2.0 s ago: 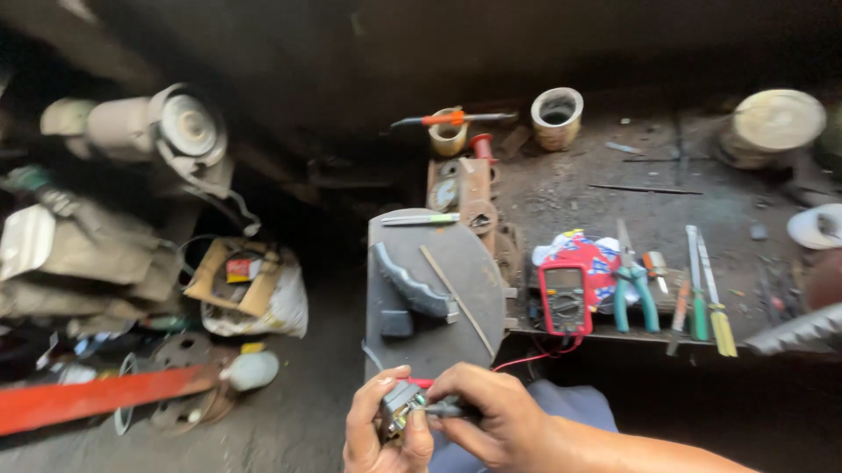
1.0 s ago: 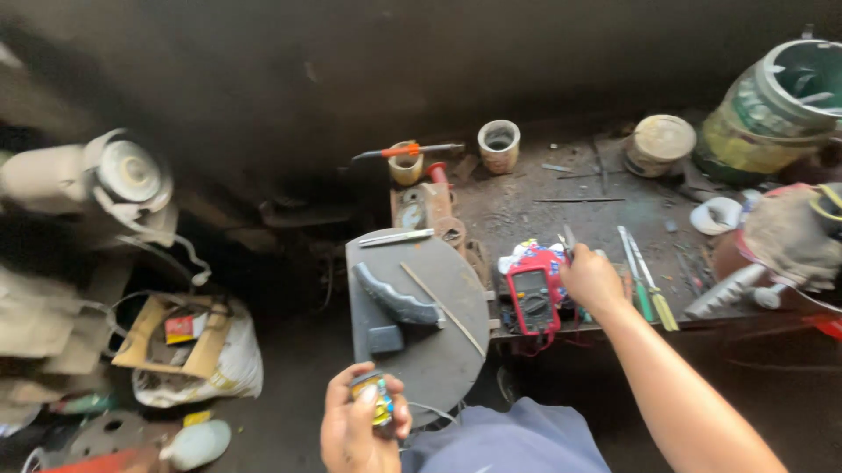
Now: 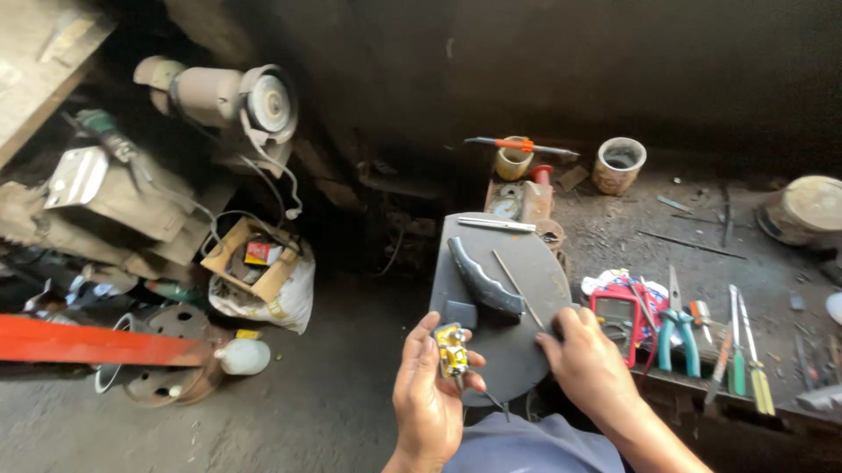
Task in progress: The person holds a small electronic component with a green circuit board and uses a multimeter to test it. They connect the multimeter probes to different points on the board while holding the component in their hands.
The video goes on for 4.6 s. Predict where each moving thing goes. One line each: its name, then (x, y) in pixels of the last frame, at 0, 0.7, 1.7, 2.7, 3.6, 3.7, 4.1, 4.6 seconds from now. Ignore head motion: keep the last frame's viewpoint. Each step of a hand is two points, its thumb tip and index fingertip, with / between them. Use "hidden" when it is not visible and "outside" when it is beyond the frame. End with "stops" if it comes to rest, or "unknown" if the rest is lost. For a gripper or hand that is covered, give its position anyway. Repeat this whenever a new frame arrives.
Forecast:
black plug adapter with green circuit board: (451, 351) (475, 366) (477, 368) (479, 363) (488, 372) (499, 373) (507, 384) (505, 383)
thin metal rod: (517, 289) (617, 401) (596, 390) (515, 346) (538, 343) (537, 340) (554, 350) (577, 363)
left hand: (427, 341)/(439, 316) (452, 351)/(471, 332) (458, 351)/(477, 335) (461, 359)/(462, 335) (465, 368)/(466, 347) (481, 384)/(480, 359) (521, 413)/(497, 375) (499, 399)/(473, 359)
right hand: (537, 339)/(558, 333) (523, 366)/(518, 363) (519, 362)/(513, 356) (484, 378)/(494, 351) (499, 390)/(503, 350) (500, 397)/(501, 353) (518, 404)/(499, 371) (520, 395)/(505, 382)

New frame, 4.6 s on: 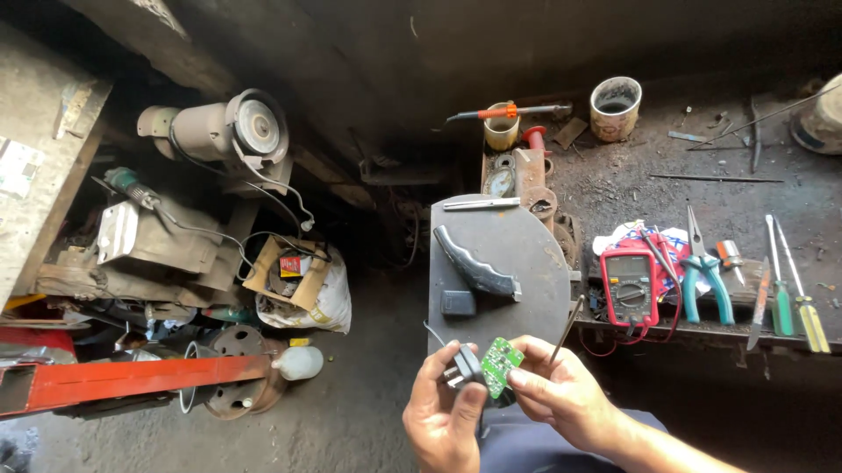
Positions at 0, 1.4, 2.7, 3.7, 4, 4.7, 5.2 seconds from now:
black plug adapter with green circuit board: (492, 367) (493, 373) (483, 369) (487, 385) (487, 385) (498, 376) (497, 380)
thin metal rod: (564, 335) (564, 325) (552, 327) (562, 353) (561, 350) (571, 344) (570, 335)
left hand: (479, 386)/(457, 347) (487, 403)/(459, 366) (439, 367)/(449, 341) (434, 378)/(456, 345) (437, 377)/(456, 346) (485, 408)/(461, 360) (487, 410)/(462, 362)
right hand: (511, 376)/(499, 363) (516, 377)/(497, 370) (501, 378)/(498, 373) (497, 409)/(507, 389) (499, 409)/(508, 390) (519, 387)/(499, 375) (516, 383)/(503, 387)

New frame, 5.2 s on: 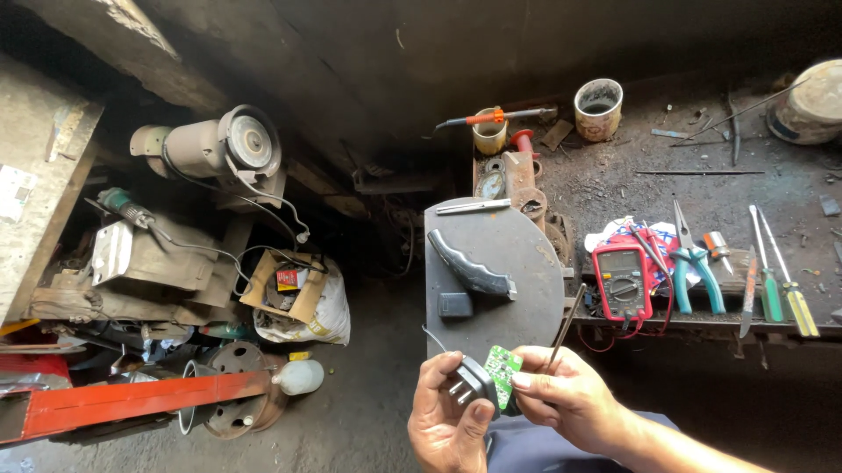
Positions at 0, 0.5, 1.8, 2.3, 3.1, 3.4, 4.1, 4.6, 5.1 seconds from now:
thin metal rod: (564, 328) (566, 325) (568, 328) (568, 330) (546, 315) (538, 311) (532, 309) (535, 310) (538, 365)
right hand: (514, 379)/(502, 384) (514, 375)/(502, 382) (519, 383)/(508, 388) (521, 378)/(506, 388) (513, 368)/(498, 378) (506, 364)/(494, 375) (500, 363)/(489, 370) (500, 363)/(483, 367) (503, 387)/(493, 358)

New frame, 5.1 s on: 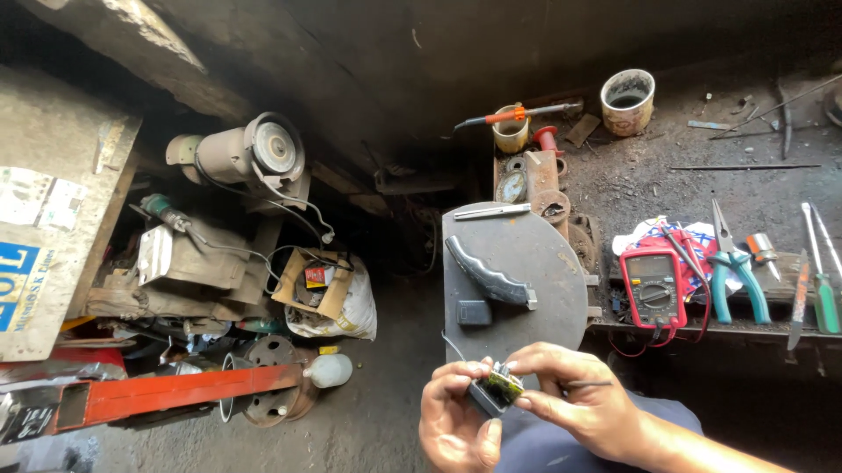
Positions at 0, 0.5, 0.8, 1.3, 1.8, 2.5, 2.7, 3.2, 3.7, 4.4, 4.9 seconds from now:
black plug adapter with green circuit board: (499, 388) (488, 407) (486, 409) (498, 390) (512, 379) (532, 374) (534, 371) (538, 369) (539, 364) (545, 369) (546, 371)
thin metal rod: (555, 384) (557, 465) (551, 471) (580, 387) (604, 318) (621, 309) (616, 304) stops
left hand: (497, 419)/(468, 384) (470, 434)/(467, 387) (467, 434)/(469, 386) (492, 414)/(471, 375) (526, 424)/(482, 373) (556, 385)/(519, 364) (562, 388)/(521, 368) (574, 391)/(523, 366) (574, 385)/(526, 365) (580, 391)/(532, 366) (580, 392)/(535, 365)
right hand: (519, 404)/(509, 374) (507, 431)/(502, 408) (505, 432)/(497, 412) (516, 415)/(515, 399) (537, 384)/(526, 371) (551, 378)/(523, 346) (557, 366)/(529, 348) (559, 353)/(533, 343) (558, 349)/(536, 345) (562, 355)/(541, 348) (561, 354)/(542, 350)

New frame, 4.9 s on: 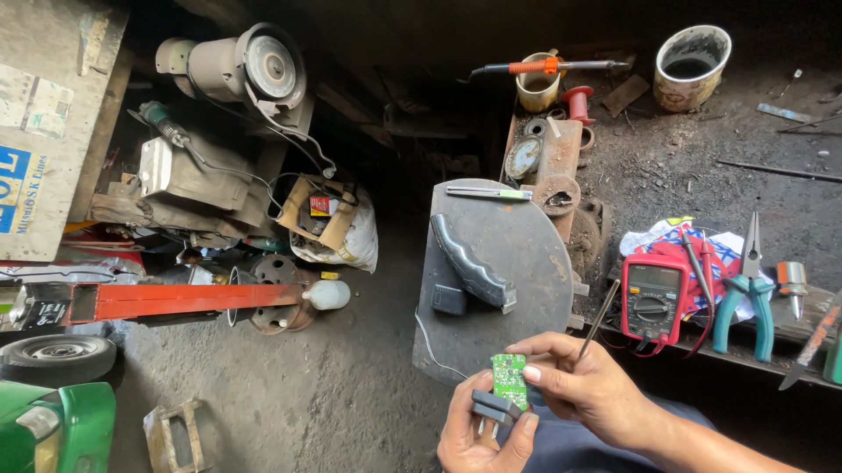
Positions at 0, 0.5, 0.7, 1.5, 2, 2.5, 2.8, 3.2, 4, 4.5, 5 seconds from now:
black plug adapter with green circuit board: (505, 386) (505, 386) (504, 386) (505, 392) (505, 399) (503, 406) stops
thin metal rod: (596, 325) (587, 329) (583, 325) (568, 327) (555, 320) (541, 313) (539, 304) (539, 305) (538, 318) (537, 326) (543, 321)
left hand: (534, 418)/(494, 380) (533, 418)/(493, 379) (532, 418)/(492, 380) (532, 421)/(494, 385) (530, 430)/(496, 391) (521, 436)/(493, 393) (521, 438)/(488, 402) (523, 441)/(491, 407) (525, 439)/(498, 404) (510, 434)/(487, 400) (513, 438)/(487, 401)
right hand: (526, 372)/(509, 359) (523, 372)/(505, 359) (524, 376)/(504, 359) (518, 365)/(510, 370) (518, 371)/(524, 380) (509, 371)/(515, 382) (508, 369)/(514, 380) (507, 367)/(514, 381) (513, 378)/(514, 384) (508, 372)/(510, 382) (510, 374)/(507, 387)

